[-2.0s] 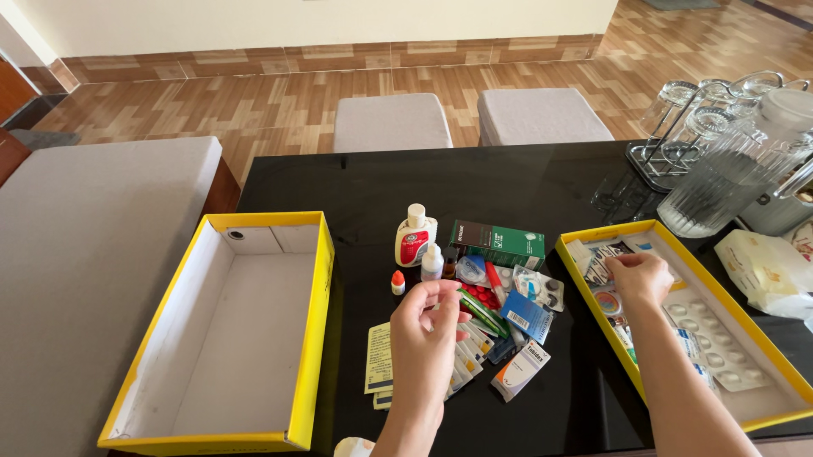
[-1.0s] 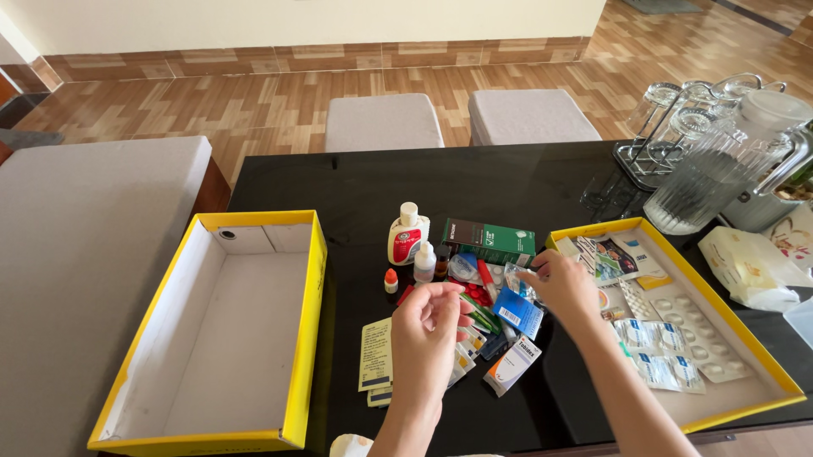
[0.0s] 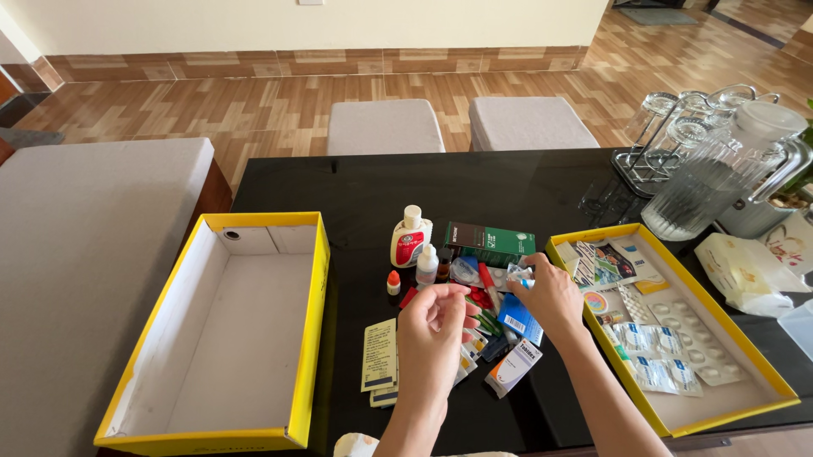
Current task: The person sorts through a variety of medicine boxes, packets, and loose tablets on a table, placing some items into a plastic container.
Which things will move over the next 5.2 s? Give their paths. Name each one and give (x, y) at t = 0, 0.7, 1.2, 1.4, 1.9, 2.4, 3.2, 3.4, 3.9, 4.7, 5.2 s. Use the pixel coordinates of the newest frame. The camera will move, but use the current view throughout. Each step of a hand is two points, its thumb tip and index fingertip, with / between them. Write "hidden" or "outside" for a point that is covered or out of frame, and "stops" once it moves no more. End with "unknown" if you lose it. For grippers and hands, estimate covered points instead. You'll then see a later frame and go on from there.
small silver tablet pack: (520, 277) (517, 269) (494, 289) (491, 295) (495, 301) (495, 302) (506, 310) stops
left hand: (461, 292)/(471, 296) (478, 291)/(489, 293) (466, 288)/(481, 292) (469, 285)/(486, 292) (475, 293)/(480, 291) (480, 302)/(477, 295) (485, 295)/(490, 297) (482, 295)/(487, 295) (481, 294)/(486, 294) (488, 298)/(490, 294) (490, 299)/(490, 297)
right hand: (509, 284)/(529, 262) (515, 263)/(529, 240) (518, 296)/(516, 260) (515, 310)/(518, 267) (506, 328)/(516, 275) (508, 326)/(518, 270) (532, 311)/(533, 289) (535, 310)/(533, 290) (536, 309)/(531, 294) (524, 305)/(519, 300) (526, 304)/(521, 301)

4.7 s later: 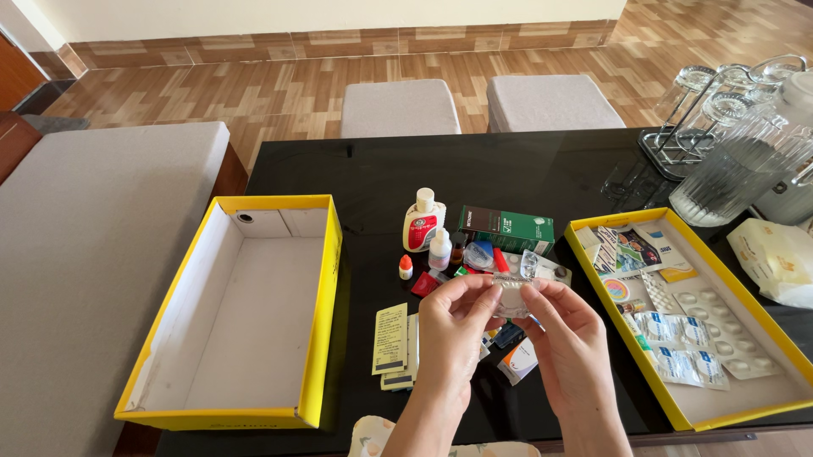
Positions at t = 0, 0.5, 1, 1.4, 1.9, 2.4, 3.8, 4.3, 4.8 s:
small silver tablet pack: (511, 298) (511, 299) (512, 298) (518, 296) (600, 310) (684, 369) hidden (682, 382) (682, 382)
white and orange Tobidex box: (518, 361) (518, 361) (518, 361) (518, 361) (518, 361) (518, 361) (518, 361) (524, 362) (539, 340)
left hand: (497, 286)/(499, 282) (498, 287)/(499, 284) (498, 287)/(498, 284) (495, 284)/(495, 279) (493, 285)/(499, 283) (485, 284)/(490, 282) (479, 285)/(485, 281) (480, 283)/(486, 283) (515, 308)/(508, 300)
right hand: (535, 293)/(529, 288) (537, 293)/(531, 290) (537, 292)/(528, 287) (534, 301)/(526, 294) (623, 321)/(615, 309) (696, 363)/(699, 353) (649, 340)/(650, 316) (536, 382)/(516, 340) (551, 356)/(537, 315)

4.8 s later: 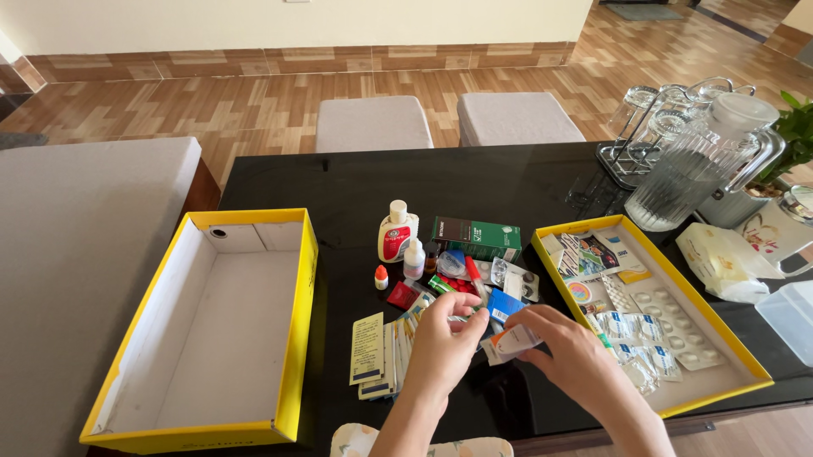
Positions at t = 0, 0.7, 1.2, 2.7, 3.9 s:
white and orange Tobidex box: (512, 341) (508, 297) (510, 292) (493, 286) (512, 287)
left hand: (487, 312)/(481, 305) (487, 300)/(482, 298) (491, 310)/(488, 296) (484, 319)/(475, 271) (503, 320)/(493, 293)
right hand: (524, 357)/(509, 317) (514, 319)/(508, 268) (521, 300)/(528, 259) (503, 327)/(509, 283) (525, 327)/(499, 296)

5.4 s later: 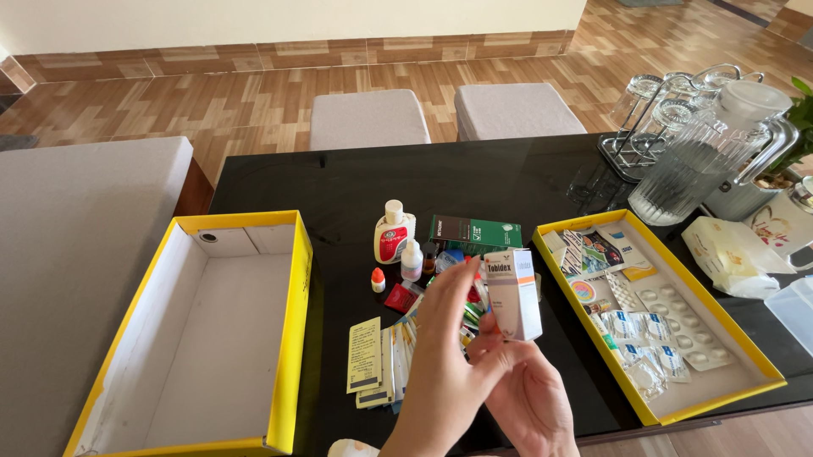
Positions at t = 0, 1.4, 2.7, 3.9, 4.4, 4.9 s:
white and orange Tobidex box: (513, 294) (508, 307) (502, 305) (504, 311) (504, 312) (486, 304)
left hand: (527, 342)/(476, 259) (499, 311)/(485, 270) (523, 338)/(485, 277) (507, 335)/(494, 278) (508, 336)/(494, 278) (499, 333)/(481, 269)
right hand: (524, 337)/(498, 304) (533, 314)/(490, 289) (505, 330)/(520, 284) (522, 335)/(521, 288) (523, 333)/(522, 288) (508, 325)/(503, 290)

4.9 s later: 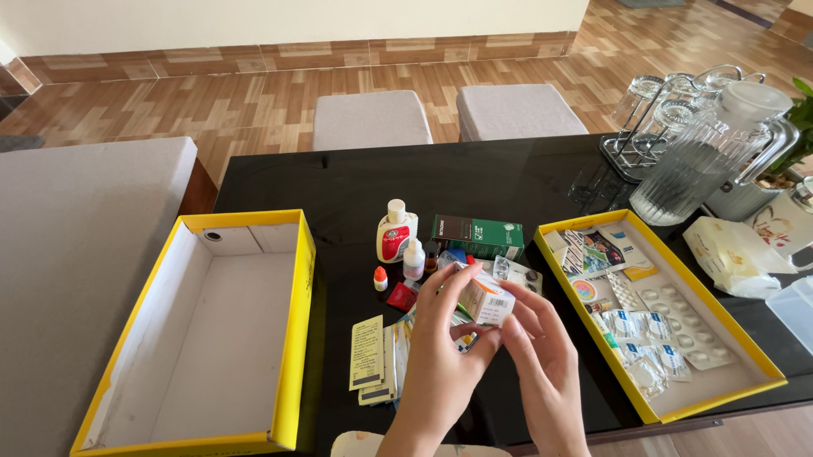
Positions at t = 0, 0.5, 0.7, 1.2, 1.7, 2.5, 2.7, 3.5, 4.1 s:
white and orange Tobidex box: (485, 300) (504, 303) (512, 304) (535, 324) (677, 332) (694, 369) (690, 373) (698, 380) (698, 380)
blue Oracortia sachet: hidden hidden hidden hidden (516, 311) (516, 311) (516, 311) (515, 315) (539, 291)
left hand: (499, 331)/(481, 267) (512, 346)/(505, 275) (519, 350)/(508, 277) (523, 372)/(541, 306) (525, 362)/(516, 300) (523, 371)/(515, 330) (522, 368)/(514, 330) (492, 329)/(480, 323) (492, 331)/(482, 320)
right hand: (508, 322)/(503, 287) (528, 315)/(513, 285) (531, 320)/(522, 268) (523, 365)/(532, 284) (644, 359)/(700, 306) (655, 386)/(721, 352) (655, 389)/(716, 358) (519, 337)/(530, 300) (548, 312)/(551, 296)

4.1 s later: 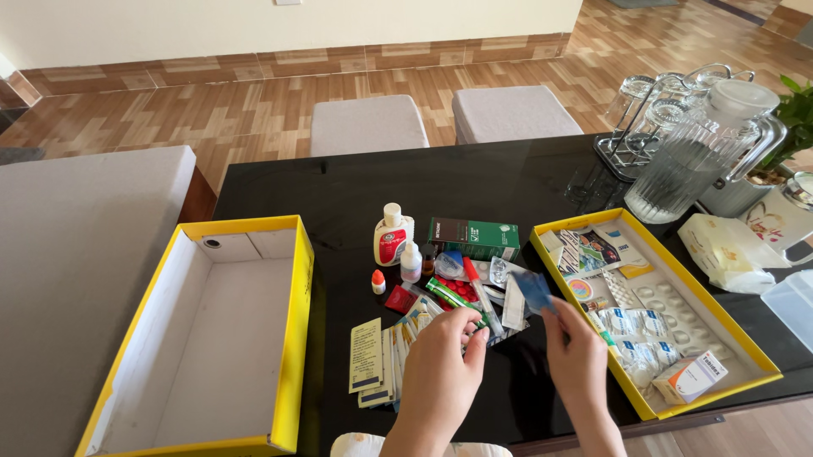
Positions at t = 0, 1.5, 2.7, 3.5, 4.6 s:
blue Oracortia sachet: (533, 292) (517, 318) (505, 283) (505, 284) (492, 283)
left hand: (487, 332)/(478, 321) (492, 325)/(502, 325) (477, 299)/(491, 302) (481, 304)/(488, 297) (473, 303)/(485, 284)
right hand: (544, 313)/(548, 297) (546, 289)/(535, 284) (538, 321)/(535, 292) (523, 315)/(534, 281) (494, 321)/(520, 275)

